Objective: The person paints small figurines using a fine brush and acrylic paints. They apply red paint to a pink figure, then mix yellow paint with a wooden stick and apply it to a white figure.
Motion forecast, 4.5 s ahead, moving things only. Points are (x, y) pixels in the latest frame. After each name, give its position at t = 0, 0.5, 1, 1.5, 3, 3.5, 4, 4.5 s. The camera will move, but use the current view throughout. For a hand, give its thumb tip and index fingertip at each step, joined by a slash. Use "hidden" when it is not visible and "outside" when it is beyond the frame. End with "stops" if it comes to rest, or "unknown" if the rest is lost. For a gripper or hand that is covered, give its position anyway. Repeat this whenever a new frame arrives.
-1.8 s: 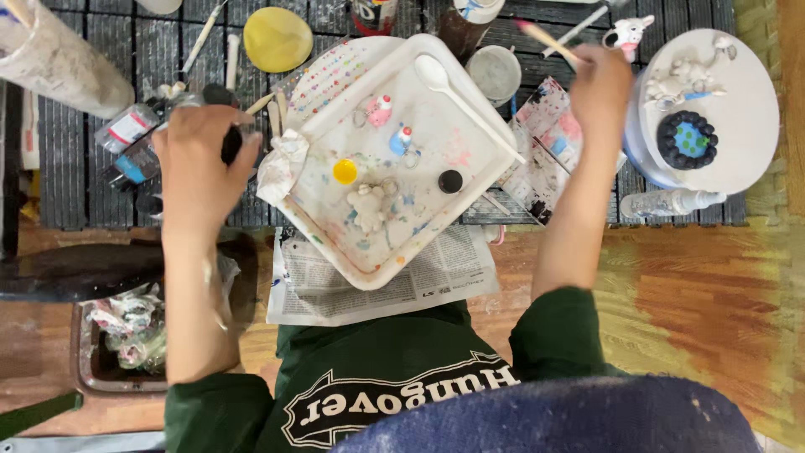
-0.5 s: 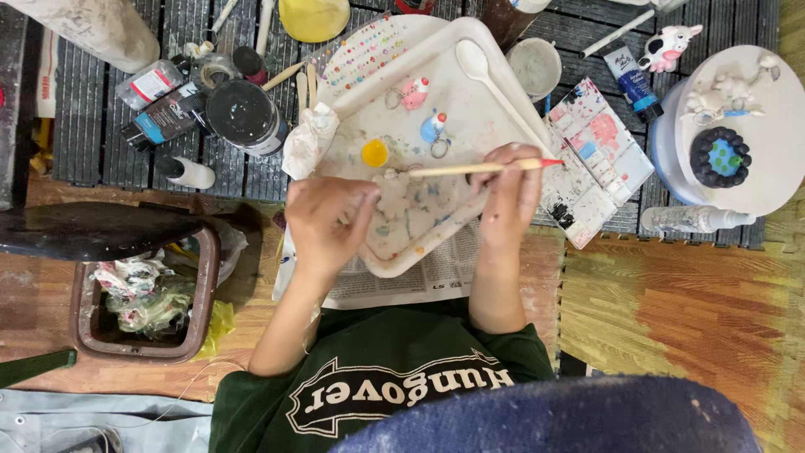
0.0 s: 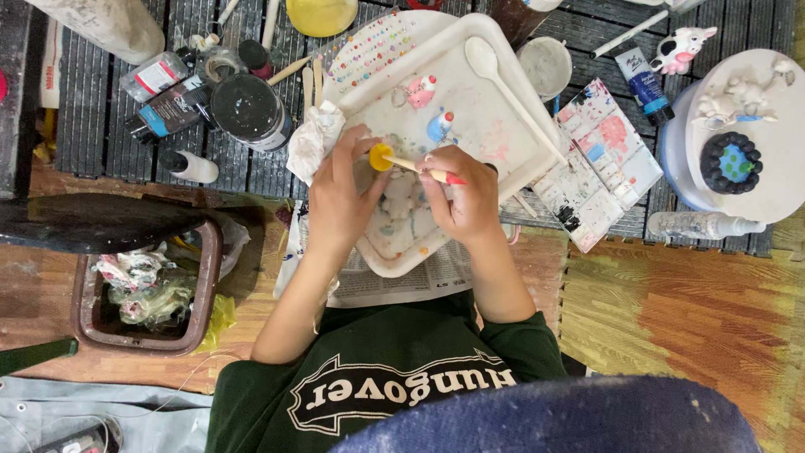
wooden brush with red end: (423, 169) (430, 178) (433, 182) (433, 186) (430, 189) (428, 186) (431, 180) (434, 182)
left hand: (387, 171)/(361, 126) (389, 175)/(369, 139) (389, 180)/(373, 143) (389, 182)/(378, 146) (391, 179)/(384, 145) stops
right hand: (423, 170)/(428, 162) (427, 178)/(433, 170) (430, 180)/(436, 174) (429, 182)/(436, 178) (427, 186)/(433, 180) (422, 187)/(431, 180) (425, 184)/(435, 178) (427, 183)/(436, 178)

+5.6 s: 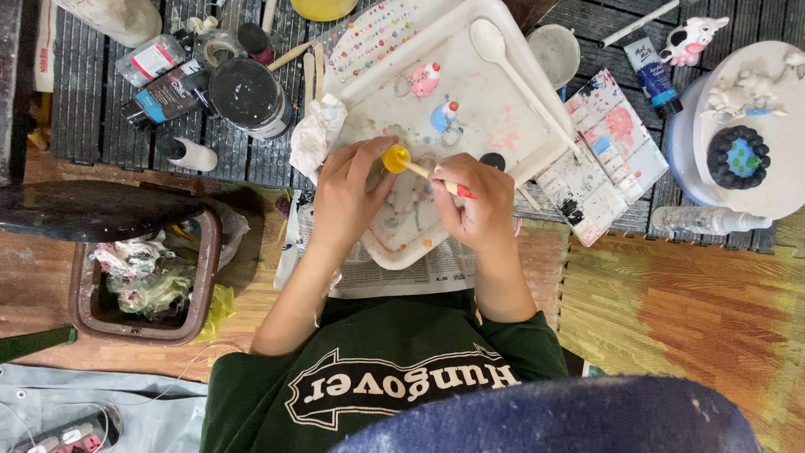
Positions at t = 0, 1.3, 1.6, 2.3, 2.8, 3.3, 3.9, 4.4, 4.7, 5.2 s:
wooden brush with red end: (436, 177) (461, 177) (487, 176) (596, 188) (657, 154) (644, 146) (643, 148) (657, 151) (661, 171) (656, 200)
small yellow paint pot: (395, 159) (395, 158) (395, 156) (396, 154) (388, 144) stops
left hand: (394, 174)/(389, 139) (393, 172)/(388, 139) (394, 171)/(385, 137) (394, 167)/(390, 133) (393, 157)/(382, 123) (393, 154)/(381, 122) (392, 153)/(382, 121) (392, 154)/(382, 122) (393, 154)/(383, 122) (388, 156)/(377, 126)
right hand: (432, 178)/(439, 174) (476, 177)/(473, 170) (520, 177)/(510, 169) (631, 195)/(626, 183) (668, 162)/(669, 154) (650, 158)/(651, 150) (644, 155)/(650, 147) (660, 164)/(662, 154) (678, 187)/(678, 176) (680, 217)/(673, 207)

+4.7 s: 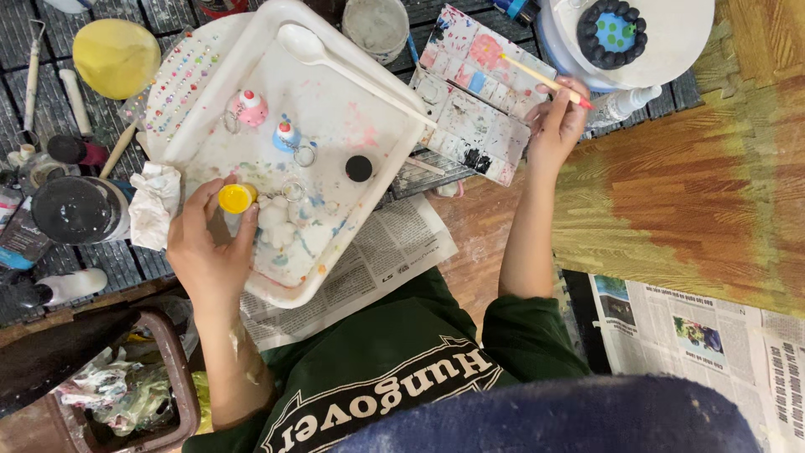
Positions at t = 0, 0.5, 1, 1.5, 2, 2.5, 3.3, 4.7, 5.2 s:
wooden brush with red end: (546, 81) (553, 113) (561, 118) (574, 127) (576, 133) (568, 136) (558, 136) (565, 138) (435, 162)
small yellow paint pot: (235, 198) (235, 199) (236, 199) (233, 202) (234, 201) (235, 201) (231, 202) (231, 205) (285, 207)
left hand: (253, 205)/(218, 184) (252, 208)/(217, 189) (252, 209)/(218, 190) (252, 210)/(219, 193) (254, 208)/(221, 193) (251, 210)/(220, 192) (247, 211)/(217, 193) (248, 211)/(213, 196) (298, 220)/(260, 183)
right hand: (567, 90)/(564, 78) (582, 119)/(573, 112) (585, 125)/(578, 119) (593, 134)/(592, 126) (595, 139)/(593, 131) (587, 142)/(583, 134) (567, 143)/(565, 137) (589, 147)/(576, 138) (461, 154)/(453, 150)

